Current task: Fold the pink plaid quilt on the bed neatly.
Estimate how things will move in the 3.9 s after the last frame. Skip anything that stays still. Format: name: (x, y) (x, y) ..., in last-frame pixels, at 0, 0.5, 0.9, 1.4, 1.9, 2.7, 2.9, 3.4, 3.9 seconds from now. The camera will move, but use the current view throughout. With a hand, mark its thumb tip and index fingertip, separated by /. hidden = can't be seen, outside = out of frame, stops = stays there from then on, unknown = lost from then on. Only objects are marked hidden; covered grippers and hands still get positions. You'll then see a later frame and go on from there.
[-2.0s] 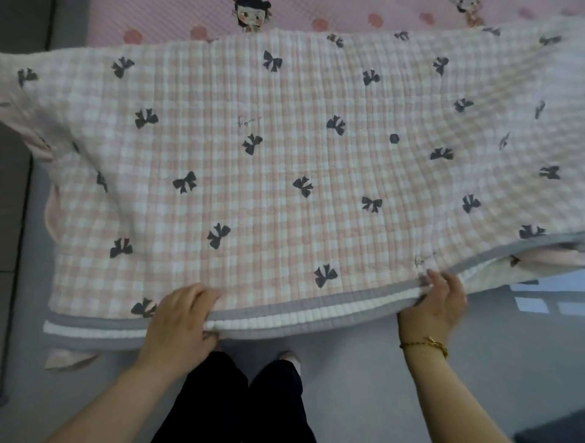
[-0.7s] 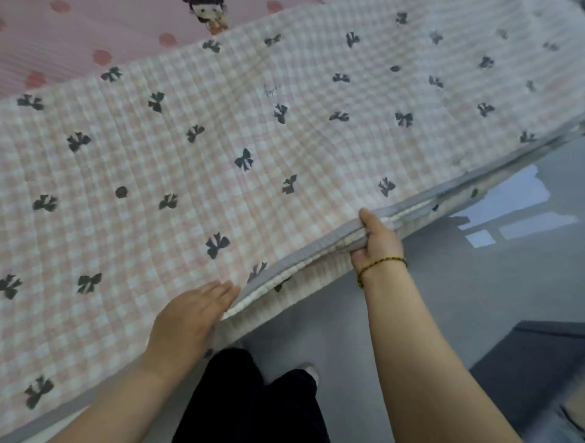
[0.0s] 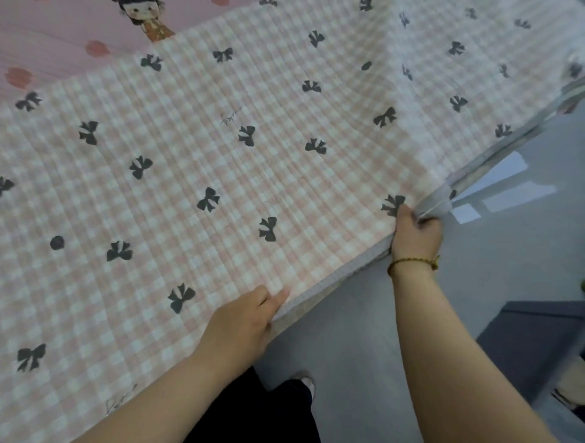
pink plaid quilt with bows: (206, 192) (273, 149) (398, 93) (461, 45) (491, 18) (529, 12) (508, 13) (527, 5) (558, 1)
left hand: (258, 340)/(283, 297) (411, 195)/(390, 156) (473, 147)/(434, 119) (549, 72)/(499, 55) (548, 58)/(510, 60) outside outside/(546, 38) (580, 19)/(542, 32) outside/(572, 12)
right hand: (398, 211)/(398, 212) (462, 171)/(433, 191) (524, 132)/(527, 134) outside/(566, 89) outside (579, 67)/(578, 84) (579, 47)/(548, 89) outside/(565, 71) outside

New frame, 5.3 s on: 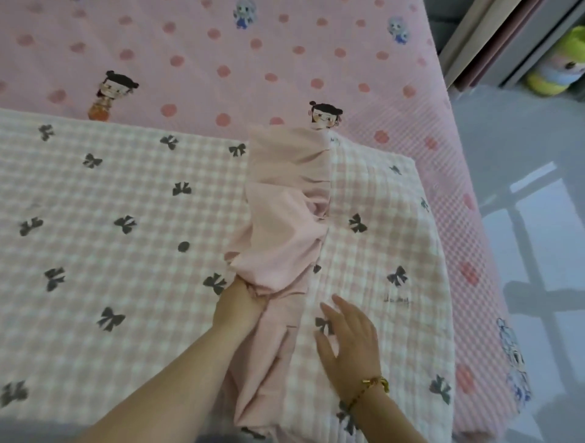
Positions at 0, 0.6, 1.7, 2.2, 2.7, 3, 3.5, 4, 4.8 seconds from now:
pink plaid quilt with bows: (201, 274) (222, 272) (252, 251) (258, 289) (300, 280) (257, 259) outside (18, 246) (80, 229)
left hand: (266, 284)/(260, 285) (215, 223)/(182, 196) (322, 246)/(299, 236) (334, 294)/(320, 264) (409, 282)/(426, 241) (366, 251)/(383, 226) (42, 183)/(79, 134) (75, 227)/(72, 220) (124, 214)/(99, 188)
right hand: (311, 332)/(309, 312) (329, 268)/(343, 241) (354, 219)/(371, 199) (380, 351)/(408, 319) (411, 380)/(418, 331) (351, 365)/(362, 324) outside (153, 270)/(192, 241) (177, 171)/(201, 141)

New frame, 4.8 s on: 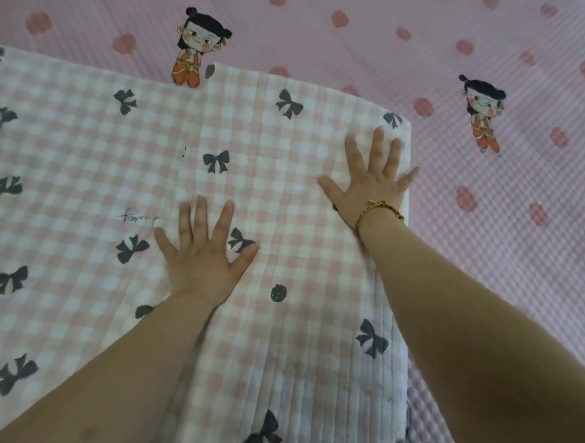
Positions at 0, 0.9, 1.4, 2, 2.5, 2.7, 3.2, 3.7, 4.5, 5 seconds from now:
pink plaid quilt with bows: (201, 256) (193, 254) (207, 293) (165, 343) outside outside outside outside outside outside
left hand: (259, 237)/(221, 197) (257, 236)/(227, 193) (407, 340)/(370, 260) (348, 300)/(388, 267) outside/(44, 122) outside outside outside (100, 275)/(75, 182) outside
right hand: (320, 176)/(351, 133) (319, 295)/(372, 255) (321, 439)/(401, 410) outside unknown

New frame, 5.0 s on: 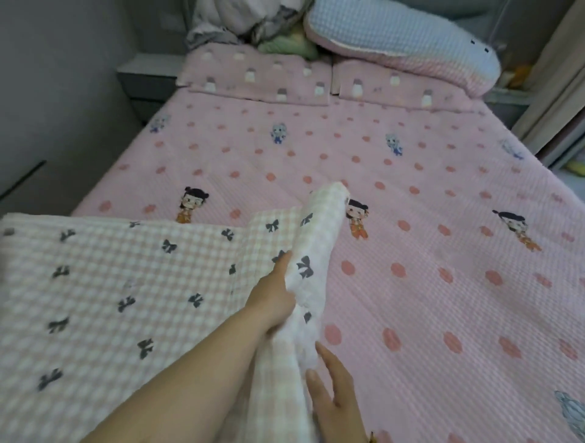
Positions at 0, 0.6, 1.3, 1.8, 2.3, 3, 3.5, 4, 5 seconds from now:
pink plaid quilt with bows: (192, 315) (56, 308) (63, 329) (65, 327) (68, 329) (155, 338) (171, 335) (159, 338) (34, 352)
left hand: (287, 290)/(291, 245) (30, 292)/(32, 258) (32, 335)/(27, 321) (104, 343)/(102, 305) (114, 353)/(113, 311) (208, 381)/(212, 334) (206, 367)/(211, 346) outside outside
right hand: (286, 370)/(308, 341) (37, 375)/(76, 342) (109, 356)/(139, 357) (154, 350)/(202, 335) (154, 357)/(156, 357) (266, 346)/(271, 346) (286, 364)/(297, 375) (46, 413)/(83, 363) outside

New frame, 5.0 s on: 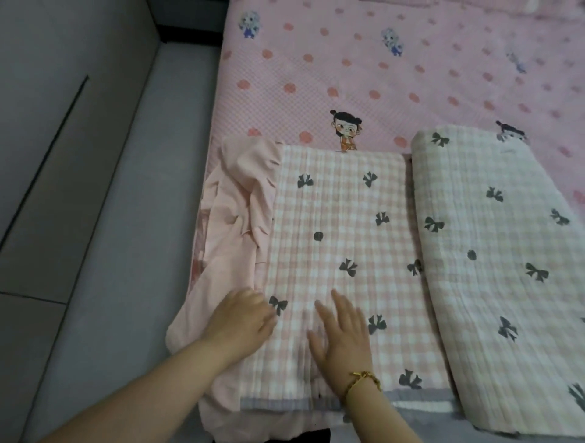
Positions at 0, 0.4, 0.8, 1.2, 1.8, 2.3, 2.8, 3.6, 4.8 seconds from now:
pink plaid quilt with bows: (411, 283) (395, 246) (397, 240) (398, 235) (399, 227) (452, 239) (475, 256) (371, 236) (313, 263)
left hand: (281, 315)/(272, 330) (349, 215)/(347, 179) unknown
right hand: (308, 319)/(306, 319) (344, 250)/(361, 235) unknown

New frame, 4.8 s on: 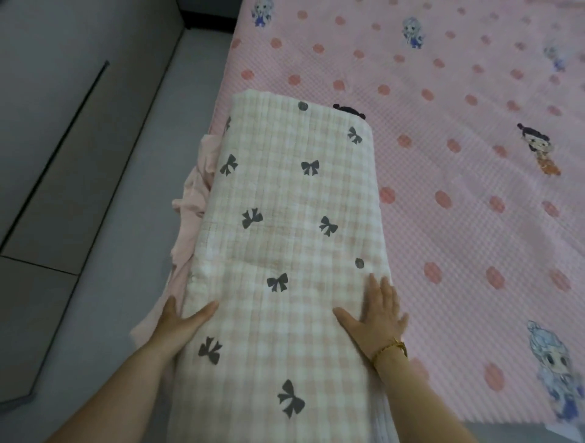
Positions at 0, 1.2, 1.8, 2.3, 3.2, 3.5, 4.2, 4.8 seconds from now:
pink plaid quilt with bows: (283, 269) outside (297, 283) (283, 217) (291, 189) (293, 191) (300, 200) (293, 201)
left hand: (219, 296)/(176, 290) outside (191, 214)/(205, 226) (276, 222)/(280, 133) (316, 158)/(330, 129) (304, 152)/(291, 148) (313, 146)/(279, 122) (298, 152)/(269, 128)
right hand: (334, 306)/(370, 271) outside (431, 240)/(448, 255) (388, 181)/(396, 191) (301, 175)/(309, 150) (308, 162)/(335, 155) (337, 171)/(376, 162) (348, 171)/(348, 169)

